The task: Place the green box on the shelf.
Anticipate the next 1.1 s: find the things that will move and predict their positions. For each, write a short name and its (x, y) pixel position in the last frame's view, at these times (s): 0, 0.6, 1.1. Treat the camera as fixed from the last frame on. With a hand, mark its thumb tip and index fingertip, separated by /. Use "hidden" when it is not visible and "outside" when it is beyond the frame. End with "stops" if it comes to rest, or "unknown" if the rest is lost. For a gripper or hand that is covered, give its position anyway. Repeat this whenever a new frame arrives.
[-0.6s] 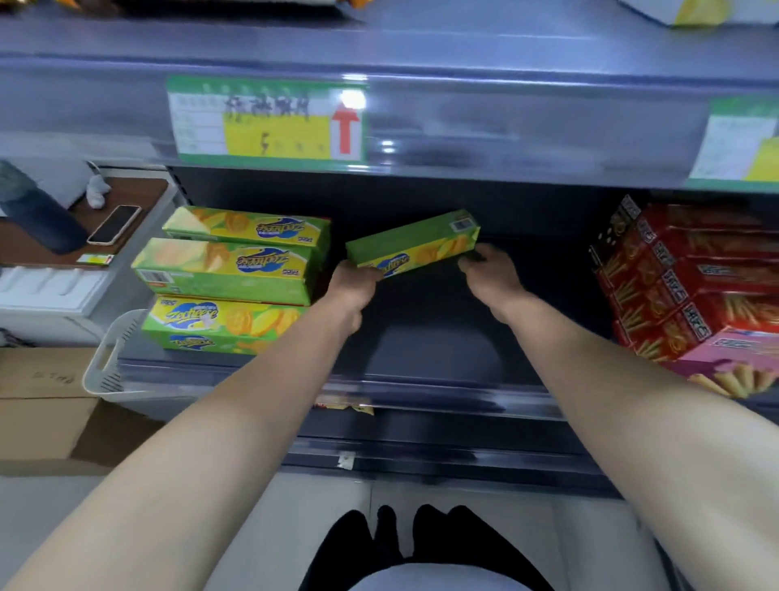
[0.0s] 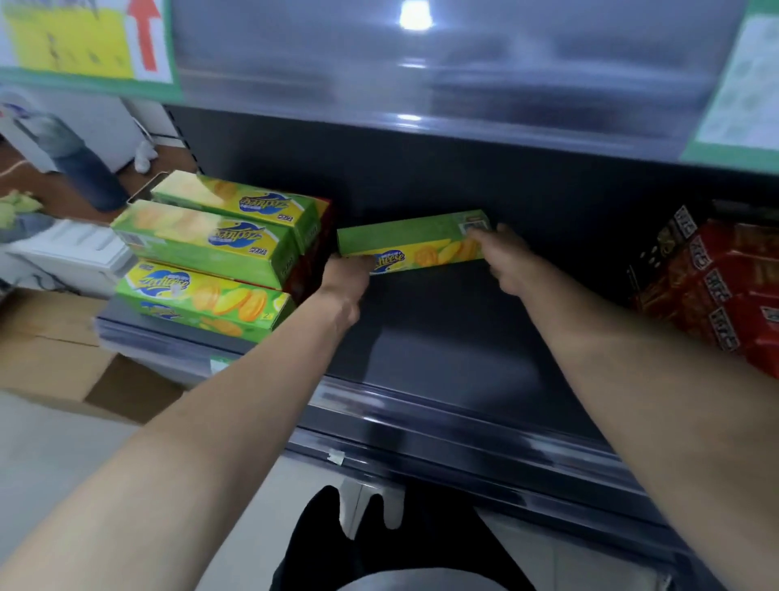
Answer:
green and yellow biscuit box: (414, 242) (415, 238) (177, 269)
left hand: (376, 257)/(362, 253) (332, 228)/(308, 225) (84, 265)/(60, 265)
right hand: (463, 224)/(484, 226) (503, 233)/(525, 258) (274, 255)/(311, 277)

